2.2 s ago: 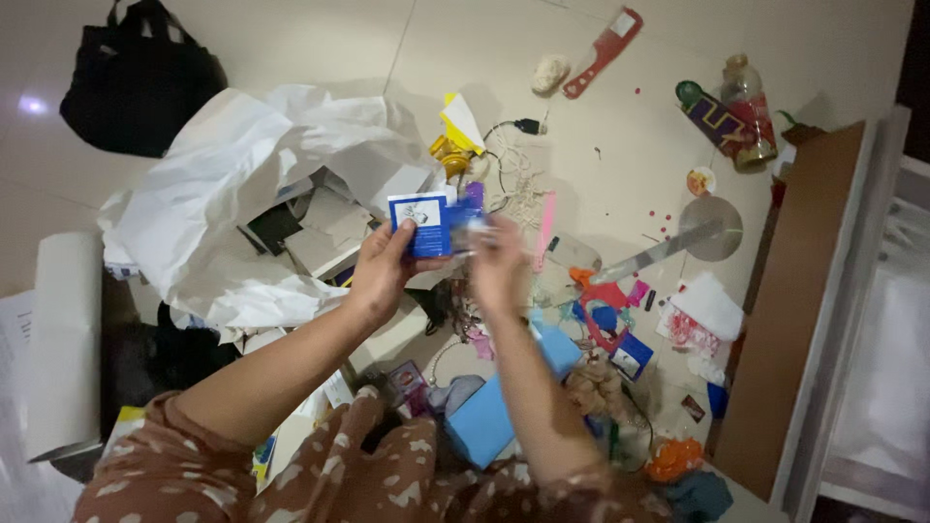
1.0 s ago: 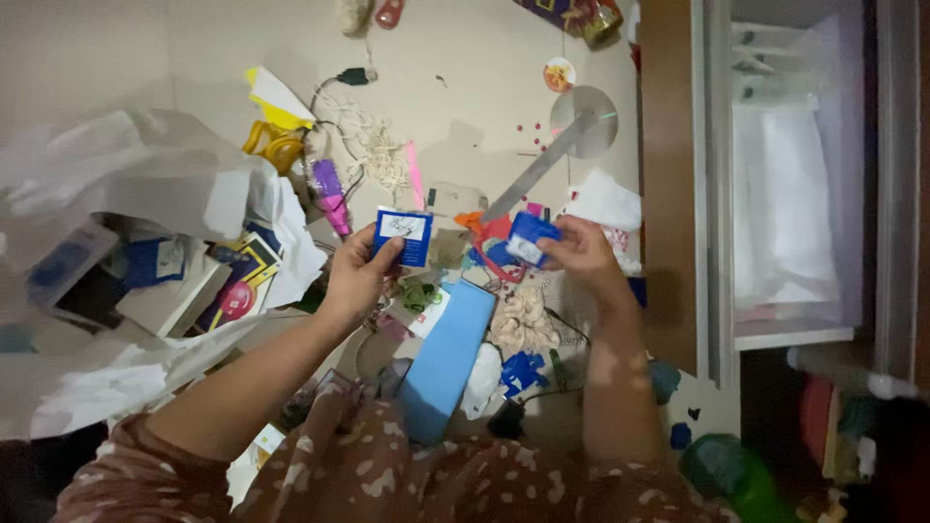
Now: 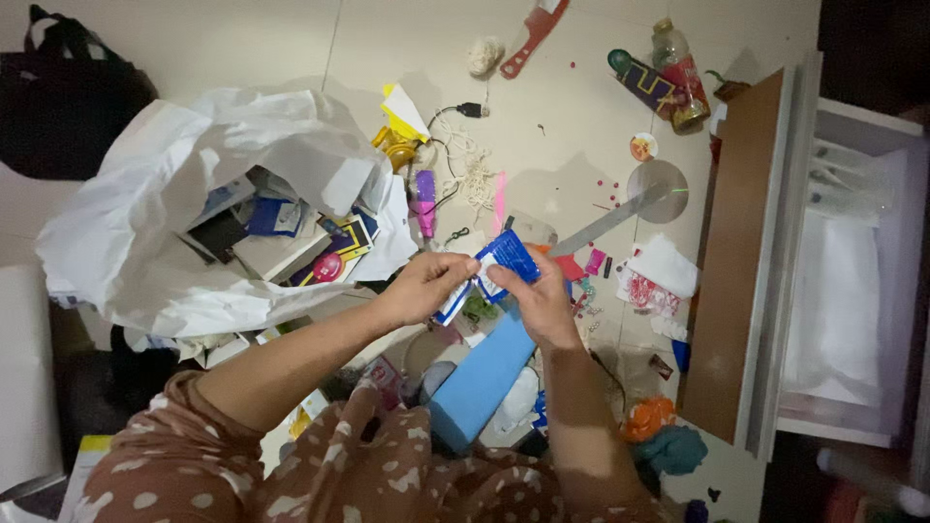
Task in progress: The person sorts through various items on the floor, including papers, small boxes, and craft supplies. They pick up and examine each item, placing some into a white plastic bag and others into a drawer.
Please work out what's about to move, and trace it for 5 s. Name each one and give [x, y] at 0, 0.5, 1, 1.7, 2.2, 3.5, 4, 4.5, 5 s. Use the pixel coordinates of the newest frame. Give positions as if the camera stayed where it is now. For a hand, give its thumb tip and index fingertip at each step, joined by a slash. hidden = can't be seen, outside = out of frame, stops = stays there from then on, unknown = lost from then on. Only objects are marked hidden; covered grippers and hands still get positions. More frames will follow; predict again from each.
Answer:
blue and white sachet: [507, 263] [499, 264] [463, 286] [460, 280] [462, 272] [555, 239] [567, 212] [551, 207] [551, 207]
small stack of blue sachets: [455, 301] [414, 283] [377, 294] [398, 313] [427, 325] [397, 284] [404, 274] [433, 262] [436, 264]
left hand: [473, 267]/[474, 286] [389, 203]/[434, 257] [378, 201]/[419, 262] [427, 247]/[447, 271] [463, 278]/[453, 282] [402, 216]/[414, 236] [394, 212]/[408, 235] [408, 215]/[421, 226] [435, 245]/[440, 244]
right hand: [494, 270]/[496, 255] [503, 262]/[515, 233] [475, 284]/[484, 262] [479, 271]/[487, 253] [494, 255]/[484, 249] [567, 237]/[572, 223] [578, 218]/[599, 200] [454, 271]/[452, 271] [467, 263]/[464, 264]

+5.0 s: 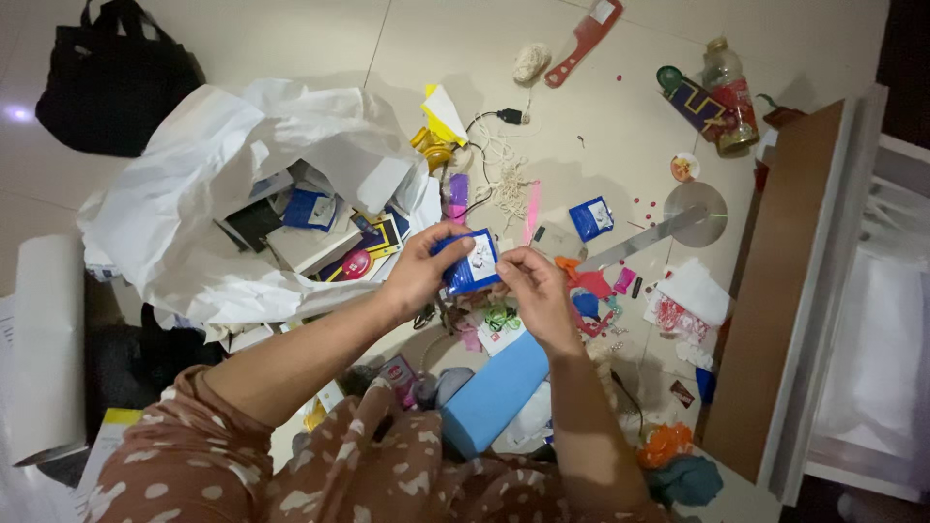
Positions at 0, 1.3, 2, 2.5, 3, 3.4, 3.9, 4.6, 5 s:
blue and white sachet: [591, 219] [591, 219] [591, 219] [591, 219] [602, 214] [602, 228] [824, 334] [690, 307] [603, 301]
small stack of blue sachets: [468, 263] [485, 274] [495, 262] [425, 245] [382, 224] [344, 206] stops
white drawer with brown front: [821, 298] [821, 298] [821, 298] [821, 298] [821, 298] [821, 298] [821, 298] [821, 298] [842, 312]
left hand: [470, 244]/[474, 243] [482, 271]/[497, 260] [474, 257]/[494, 269] [424, 227]/[426, 219] [298, 198]/[298, 171] [456, 260]/[463, 220] [573, 323]/[602, 300] [638, 318]/[641, 284] [571, 316]/[571, 303]
right hand: [500, 265]/[496, 265] [543, 274]/[541, 264] [476, 286]/[489, 268] [505, 246]/[505, 238] [597, 233]/[613, 203] [595, 233]/[620, 206] [799, 342]/[804, 322] [674, 304]/[679, 295] [693, 346]/[699, 336]

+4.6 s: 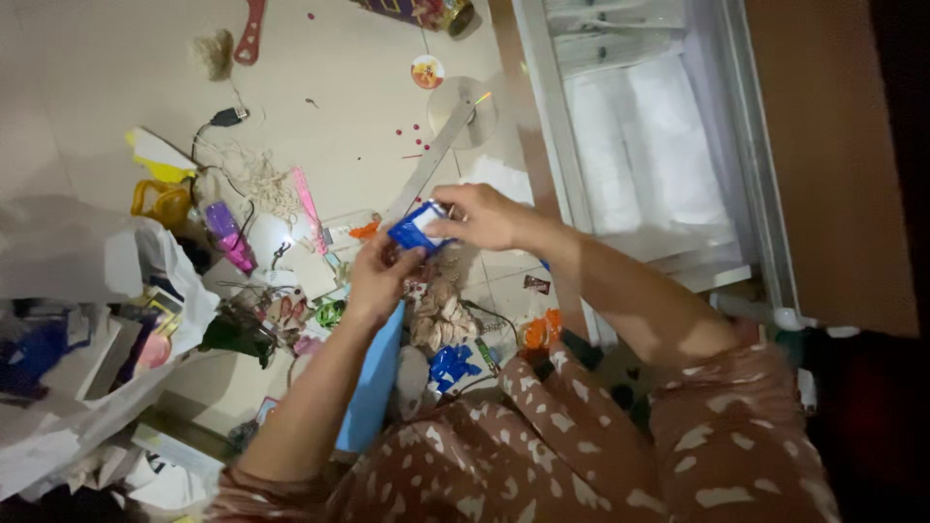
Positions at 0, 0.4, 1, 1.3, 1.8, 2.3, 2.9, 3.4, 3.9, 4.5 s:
blue and white sachet: [421, 230] [374, 261] [381, 259] [409, 254] [435, 247] [443, 214] [427, 221] [434, 206] [553, 26] outside
blue sachet: hidden hidden [549, 254] [542, 228] [447, 240] [453, 213] [425, 219] [432, 204] [553, 21] hidden
white drawer with brown front: [581, 153] [590, 139] [651, 134] [651, 134] [651, 134] [651, 134] [648, 116] [564, 147] [614, 129] [614, 129]
left hand: [421, 254]/[409, 220] [386, 281]/[381, 269] [389, 279]/[384, 265] [412, 274]/[405, 266] [436, 269]/[437, 249] [435, 262]/[422, 227] [428, 234]/[422, 220] [435, 220]/[432, 209] [456, 211]/[428, 167] [355, 233]/[334, 211]
right hand: [442, 223]/[447, 209] [518, 233]/[520, 221] [561, 261]/[562, 233] [552, 246]/[549, 223] [449, 252]/[447, 219] [452, 227]/[444, 200] [622, 113]/[657, 38] [539, 138]/[541, 81] [550, 60]/[573, 19] outside

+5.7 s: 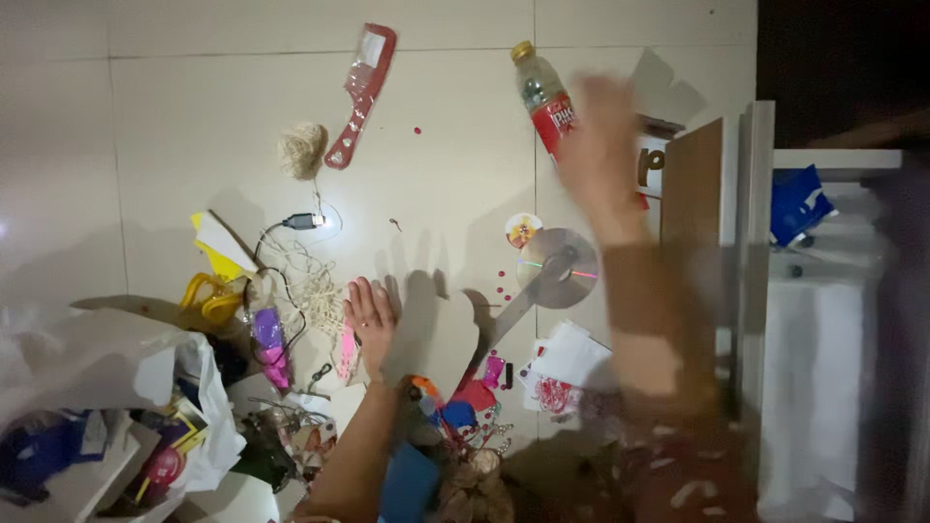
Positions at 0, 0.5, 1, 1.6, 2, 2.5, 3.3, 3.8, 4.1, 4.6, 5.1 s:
purple and yellow cardboard letter cutout: hidden [438, 323] [446, 304] [441, 287] [403, 281] [295, 309] [73, 433] [69, 456] [117, 461] stops
red letter A cardboard cutout: [657, 128] hidden hidden [457, 336] [410, 334] [312, 373] [50, 486] outside hidden hidden hidden
white card with letter P: [652, 164] [622, 156] [519, 326] [517, 339] [515, 348] [448, 332] [142, 453] [100, 477] hidden hidden hidden
white plastic bag: [102, 421] [102, 421] [102, 421] [102, 421] [102, 421] [102, 421] [30, 440] [69, 442] [39, 458] stops
silver CD: [558, 269] [558, 269] [558, 269] [558, 269] [558, 269] [558, 269] [558, 269] [558, 269] [558, 269] [518, 270] [443, 344]
steel ruler: [511, 317] [511, 317] [511, 317] [511, 317] [511, 317] [511, 317] [511, 317] [511, 317] [511, 317] [511, 317] [458, 333]
left hand: [403, 310]/[377, 283] [420, 303]/[387, 267] [441, 324]/[431, 298] [404, 318]/[426, 302] [394, 332]/[389, 306] [306, 365]/[297, 339] outside outside [83, 423]/outside [280, 440]/[258, 379] [359, 449]/[363, 394]
right hand: [566, 149]/[575, 106] [598, 184]/[599, 173] [557, 307]/[554, 295] [496, 310]/[503, 277] [513, 303]/[528, 285] [457, 355]/[451, 333] [158, 439]/[150, 431] [138, 505]/[112, 484] [352, 339]/[339, 329] [523, 286]/[540, 259] [461, 354]/[466, 307]

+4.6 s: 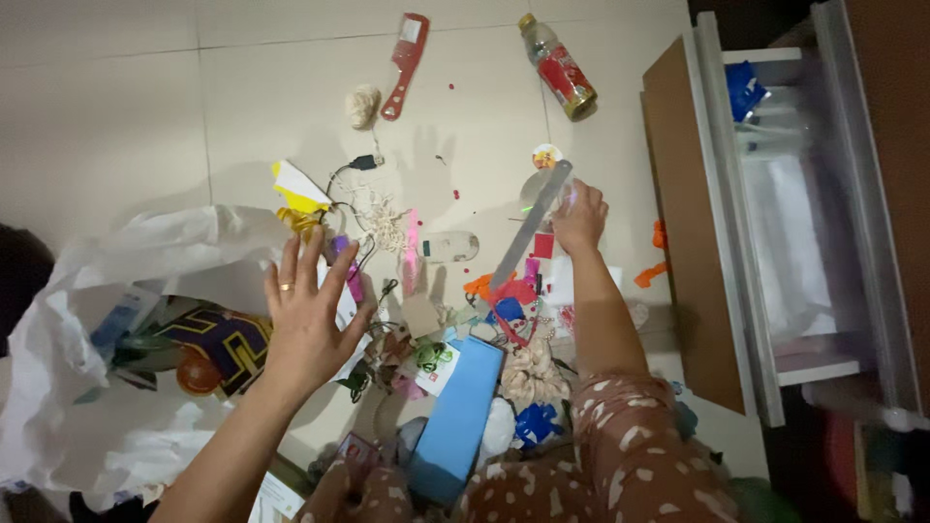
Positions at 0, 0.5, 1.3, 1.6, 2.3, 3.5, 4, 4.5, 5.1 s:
silver CD: [552, 196] [488, 267] [470, 302] [465, 302] hidden hidden [452, 340] [357, 303] [46, 275]
steel ruler: [532, 225] [503, 247] [505, 254] [506, 254] [475, 261] [480, 257] [501, 249] [503, 257] [503, 257]
orange scrap: [480, 288] [480, 288] [480, 288] [480, 288] [424, 313] [431, 312] [433, 327] [387, 348] [367, 346]
left hand: [371, 307]/[353, 246] [427, 342]/[428, 292] [452, 386]/[453, 323] [455, 386]/[453, 324] [445, 357]/[431, 317] [438, 317]/[417, 310] [426, 322]/[424, 314] [387, 360]/[385, 325] [295, 362]/[304, 340]
right hand: [558, 209]/[574, 182] [505, 273]/[507, 229] [463, 310]/[485, 273] [470, 301]/[488, 273] [494, 293]/[502, 272] [484, 318]/[487, 301] [457, 322]/[449, 291] [386, 278]/[390, 257] [349, 274]/[363, 252]

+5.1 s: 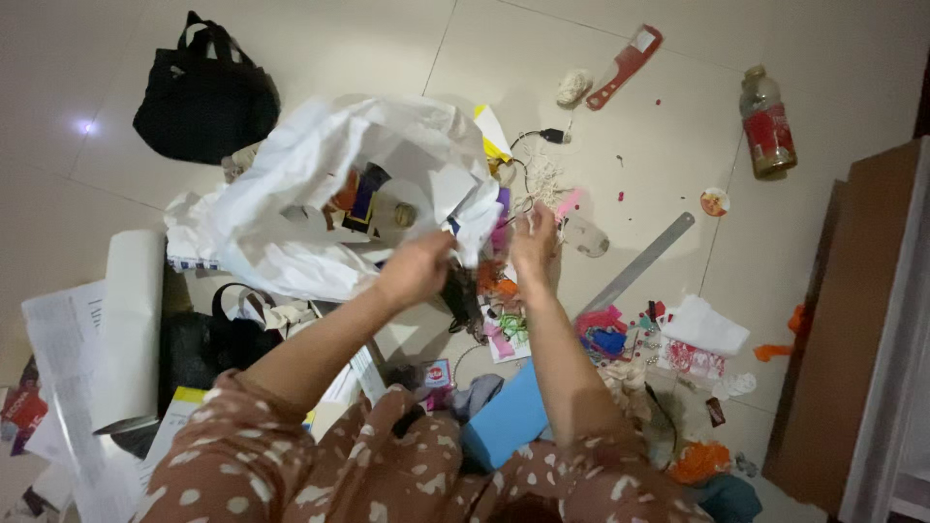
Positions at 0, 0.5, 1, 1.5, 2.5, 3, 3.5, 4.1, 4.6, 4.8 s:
white plastic bag: [356, 196] [232, 132] [303, 125] [346, 121] [350, 157] stops
shiny gold toy with string: [497, 162] [497, 162] [497, 162] [492, 147] [735, 277] [748, 289] stops
purple and pink tube: [501, 215] [501, 215] [501, 215] [501, 215] [501, 215] [529, 228] [531, 289] [510, 274] [489, 258] [478, 251]
tangle of cream string: [541, 182] [541, 182] [541, 182] [541, 182] [541, 182] [541, 182] [591, 233] [595, 291] [611, 271] [611, 271]
ball of cream twine: [573, 89] [573, 89] [573, 89] [573, 89] [573, 89] [573, 89] [573, 89] [573, 89] [573, 89] [601, 85]
black USB cable: [519, 142] [519, 142] [519, 142] [519, 142] [519, 142] [522, 163] [538, 218] stops
left hand: [436, 263]/[452, 249] [197, 163]/[182, 138] [338, 178]/[344, 152] [388, 212]/[407, 195] [460, 264]/[457, 260] [453, 255]/[453, 244] [517, 303]/[512, 278] [458, 278]/[456, 268] [485, 304]/[498, 248] [451, 332]/[455, 277]
right hand: [511, 213]/[528, 202] [480, 252]/[477, 240] [507, 245]/[505, 231] [496, 176]/[483, 145] [725, 288]/[728, 271] [503, 248]/[500, 231] [533, 280]/[536, 274] [589, 288]/[588, 285] [618, 163]/[602, 118] [597, 126]/[576, 82]

